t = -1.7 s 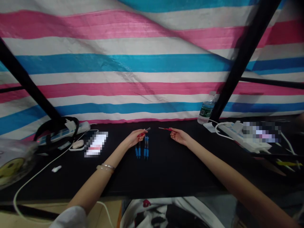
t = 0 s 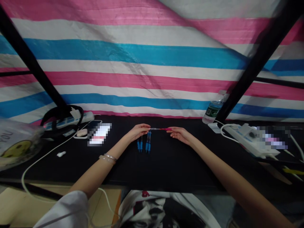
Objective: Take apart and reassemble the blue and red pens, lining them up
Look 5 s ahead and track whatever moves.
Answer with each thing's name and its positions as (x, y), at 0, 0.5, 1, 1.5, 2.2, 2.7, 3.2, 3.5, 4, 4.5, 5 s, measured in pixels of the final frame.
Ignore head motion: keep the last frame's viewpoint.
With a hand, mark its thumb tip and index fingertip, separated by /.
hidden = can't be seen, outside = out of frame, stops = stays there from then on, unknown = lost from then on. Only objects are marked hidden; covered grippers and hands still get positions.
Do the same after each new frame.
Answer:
right hand: (172, 130)/(169, 128) (170, 132)/(169, 130) (171, 131)/(169, 129) (170, 130)/(169, 131) (170, 128)/(171, 132) (171, 126)/(174, 135) (171, 129)/(172, 132) (170, 128)/(174, 135) (171, 127)/(177, 137) (170, 129)/(173, 135) (171, 126)/(173, 137)

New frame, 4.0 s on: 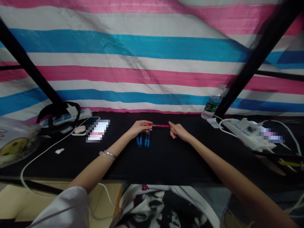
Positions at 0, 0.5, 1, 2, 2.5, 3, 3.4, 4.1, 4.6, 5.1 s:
red pen: (159, 125) (159, 126) (159, 125) (151, 132) (149, 129) (151, 130) (153, 128) (157, 130) (159, 135) (160, 137)
left hand: (152, 127)/(153, 124) (152, 127)/(152, 124) (151, 126)/(152, 123) (148, 123)/(148, 119) (147, 122)/(146, 118) (148, 122)/(145, 119) (149, 122)/(145, 119) (151, 122)/(147, 120) (155, 126)/(153, 120) (157, 128)/(157, 121)
right hand: (170, 122)/(176, 133) (168, 125)/(171, 131) (169, 121)/(172, 132) (169, 121)/(168, 131) (168, 122)/(168, 132) (167, 124)/(167, 132) (166, 126)/(167, 132) (166, 126)/(168, 132) (161, 132)/(163, 139) (159, 138)/(161, 140)

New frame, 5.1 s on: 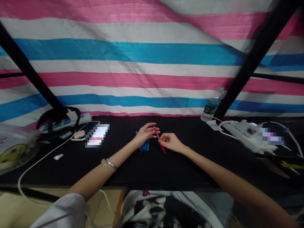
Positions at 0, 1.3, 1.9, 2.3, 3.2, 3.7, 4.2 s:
blue pen: (148, 143) (150, 141) (148, 132) (147, 129) (159, 130) stops
left hand: (157, 131)/(156, 124) (153, 136)/(148, 138) (151, 128)/(149, 131) (149, 125)/(147, 125) (157, 133)/(158, 132) (154, 129)/(154, 128) (155, 130)/(154, 133)
right hand: (159, 142)/(161, 144) (164, 136)/(167, 142) (164, 139)/(168, 145) (165, 133)/(168, 141) (168, 130)/(162, 124) (168, 130)/(163, 127) (168, 131)/(164, 128)

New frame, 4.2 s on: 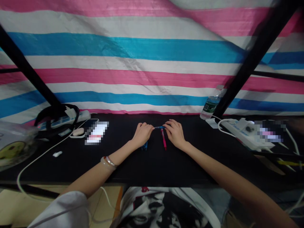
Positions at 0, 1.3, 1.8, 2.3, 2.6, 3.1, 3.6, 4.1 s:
blue pen: (158, 128) (158, 130) (156, 131) (156, 131) (156, 128) (171, 124) (171, 125) (169, 123)
left hand: (154, 128)/(153, 130) (154, 129)/(152, 133) (153, 129)/(152, 133) (153, 128)/(151, 134) (149, 125)/(146, 133) (146, 121)/(148, 127) (148, 123)/(148, 123) (149, 123)/(152, 124)
right hand: (167, 128)/(163, 126) (163, 132)/(162, 130) (162, 133)/(158, 131) (163, 133)/(158, 131) (168, 130)/(160, 127) (170, 125)/(169, 121) (169, 124)/(169, 120) (170, 122)/(169, 123)

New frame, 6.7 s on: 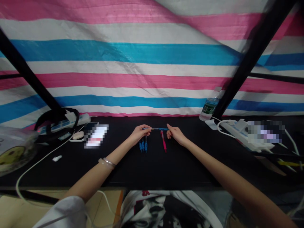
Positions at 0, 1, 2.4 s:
blue pen: (157, 129) (157, 128) (151, 136)

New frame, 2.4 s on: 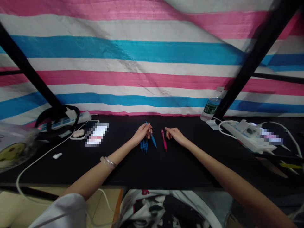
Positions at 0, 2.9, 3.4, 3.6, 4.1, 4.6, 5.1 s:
blue pen: (152, 136) (146, 139) (146, 138) (146, 138) (147, 136) (152, 139) (157, 142)
left hand: (151, 124)/(152, 128) (149, 124)/(150, 124) (149, 124)/(150, 124) (148, 123)/(150, 123) (149, 123)/(149, 121) (154, 130)/(151, 122) (155, 136)/(159, 134)

